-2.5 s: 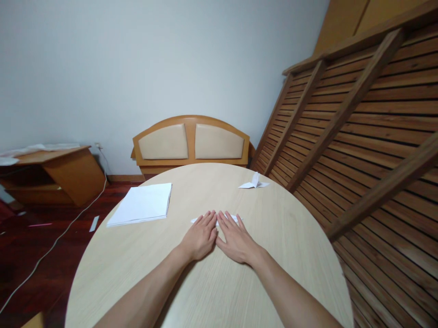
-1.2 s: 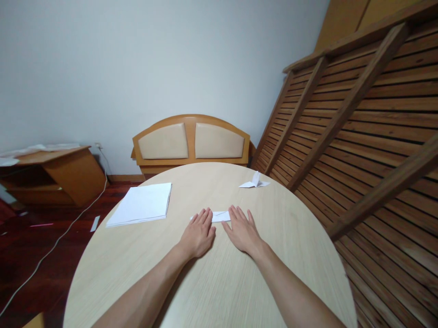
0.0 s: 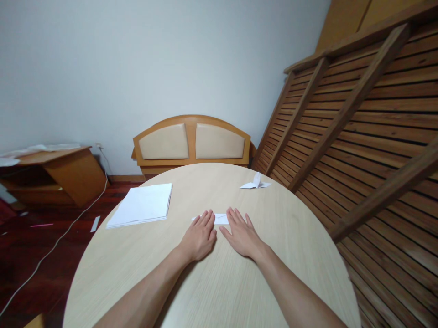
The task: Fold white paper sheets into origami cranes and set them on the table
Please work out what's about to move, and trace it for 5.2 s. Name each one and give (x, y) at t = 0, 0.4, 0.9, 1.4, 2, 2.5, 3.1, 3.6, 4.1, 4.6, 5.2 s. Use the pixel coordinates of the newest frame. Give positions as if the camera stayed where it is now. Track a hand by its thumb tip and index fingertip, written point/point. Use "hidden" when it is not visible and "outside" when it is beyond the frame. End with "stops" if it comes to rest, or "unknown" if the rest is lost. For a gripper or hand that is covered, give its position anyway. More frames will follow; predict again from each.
left hand: (215, 230)/(216, 215) (215, 231)/(216, 216) (212, 227)/(214, 222) (212, 227)/(214, 226) (210, 226)/(215, 226) (209, 225)/(213, 223) (211, 225)/(215, 225) (206, 217)/(209, 216) (208, 221)/(212, 219) stops
right hand: (220, 226)/(226, 211) (220, 227)/(214, 216) (219, 226)/(214, 223) (219, 225)/(213, 223) (220, 223)/(215, 225) (222, 223)/(216, 219) (219, 224)/(217, 225) (221, 214)/(227, 203) (219, 219)/(216, 219) (217, 221)/(219, 216) (218, 220)/(216, 219)

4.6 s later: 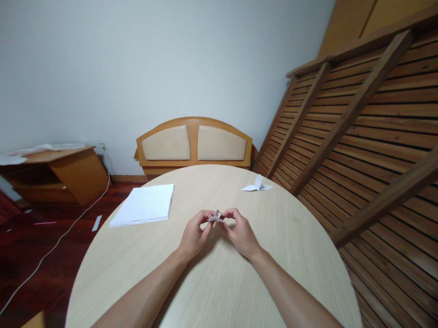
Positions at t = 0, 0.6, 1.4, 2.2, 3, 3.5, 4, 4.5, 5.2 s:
white folded origami paper: (216, 217) (215, 215) (219, 220) (220, 226) stops
left hand: (212, 221)/(216, 219) (212, 220)/(215, 217) (216, 220)/(220, 216) (221, 225)/(225, 224) (220, 223)/(221, 225) (218, 219)/(214, 218) (218, 221)/(213, 216) (217, 222)/(217, 223) (216, 222)/(218, 222)
right hand: (219, 222)/(221, 217) (220, 221)/(218, 220) (219, 221)/(221, 221) (222, 221)/(227, 228) (219, 226)/(222, 220) (222, 221)/(226, 217) (223, 221)/(226, 216) (223, 223)/(224, 221) (222, 225)/(222, 221)

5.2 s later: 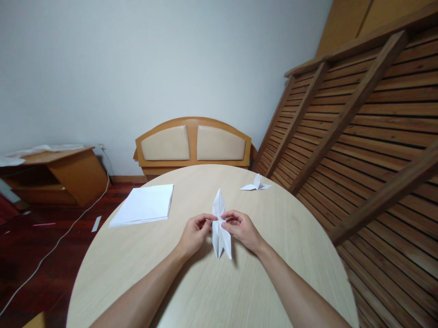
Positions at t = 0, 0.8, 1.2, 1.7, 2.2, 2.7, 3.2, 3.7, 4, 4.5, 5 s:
white folded origami paper: (219, 223) (224, 226) (219, 231) (217, 224) (216, 220) (215, 220) (216, 220) (216, 220) (216, 220) (216, 212) (217, 208)
left hand: (215, 221)/(217, 221) (213, 221)/(216, 221) (212, 231)/(217, 231) (215, 232)/(214, 234) (214, 225)/(210, 230) (213, 225)/(214, 216) (213, 225)/(217, 216) (209, 223)/(211, 216) (209, 224)/(210, 222) (216, 223)/(210, 222) (213, 216)/(202, 201)
right hand: (221, 224)/(220, 220) (221, 222)/(223, 215) (225, 229)/(217, 230) (221, 232)/(222, 233) (220, 222)/(222, 227) (220, 225)/(215, 221) (218, 230)/(213, 219) (216, 232)/(215, 223) (224, 226)/(219, 222) (224, 214)/(221, 210) (220, 218)/(219, 211)

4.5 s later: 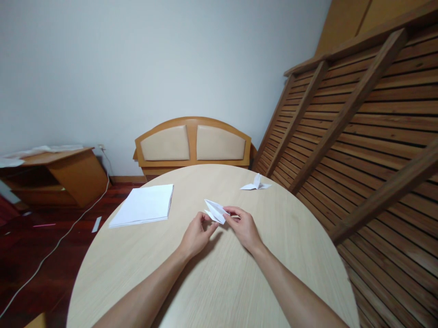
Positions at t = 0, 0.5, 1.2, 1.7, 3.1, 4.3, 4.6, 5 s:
left hand: (216, 223)/(210, 222) (213, 216)/(202, 201) (217, 219)/(213, 213) (218, 221)/(215, 223) (220, 223)/(218, 223) (215, 218)/(217, 218) (221, 225)/(221, 221) (216, 220)/(215, 223)
right hand: (224, 214)/(221, 210) (220, 218)/(218, 211) (219, 218)/(214, 216) (217, 226)/(217, 221) (222, 219)/(222, 218) (220, 223)/(216, 222) (220, 222)/(219, 222) (221, 219)/(220, 222)

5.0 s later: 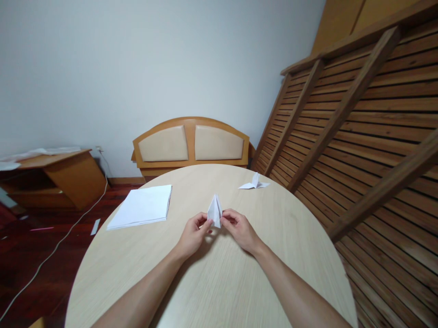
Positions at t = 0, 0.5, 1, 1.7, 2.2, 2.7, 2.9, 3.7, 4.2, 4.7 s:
left hand: (214, 220)/(214, 223) (216, 223)/(212, 218) (217, 224)/(213, 222) (216, 222)/(215, 224) (215, 222)/(209, 219) (213, 222)/(214, 221) (213, 223)/(214, 226) (215, 222)/(212, 215) (213, 224)/(214, 216) (211, 224)/(216, 214)
right hand: (219, 219)/(218, 221) (216, 226)/(220, 218) (217, 223)/(218, 220) (218, 220)/(217, 222) (218, 222)/(222, 214) (222, 223)/(218, 222) (223, 220)/(218, 225) (218, 222)/(223, 214) (220, 222)/(221, 214) (219, 222)/(217, 212)

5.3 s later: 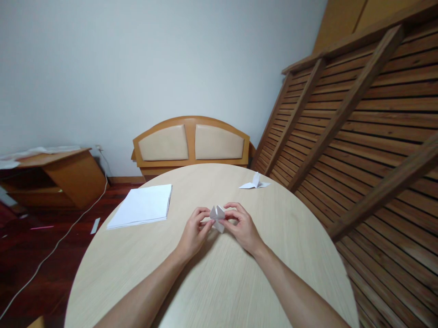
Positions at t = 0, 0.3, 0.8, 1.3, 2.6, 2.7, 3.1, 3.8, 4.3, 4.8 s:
left hand: (214, 220)/(217, 217) (215, 219)/(216, 218) (213, 220)/(214, 212) (212, 219)/(211, 219) (207, 224)/(210, 226) (207, 224)/(209, 225) (206, 223)/(208, 224) (211, 219)/(208, 223) (212, 220)/(211, 219) (211, 220)/(212, 220)
right hand: (220, 219)/(219, 218) (218, 219)/(218, 217) (221, 216)/(222, 214) (219, 217)/(219, 216) (230, 206)/(224, 205) (231, 205)/(226, 205) (231, 206)/(230, 205) (231, 205)/(230, 207) stops

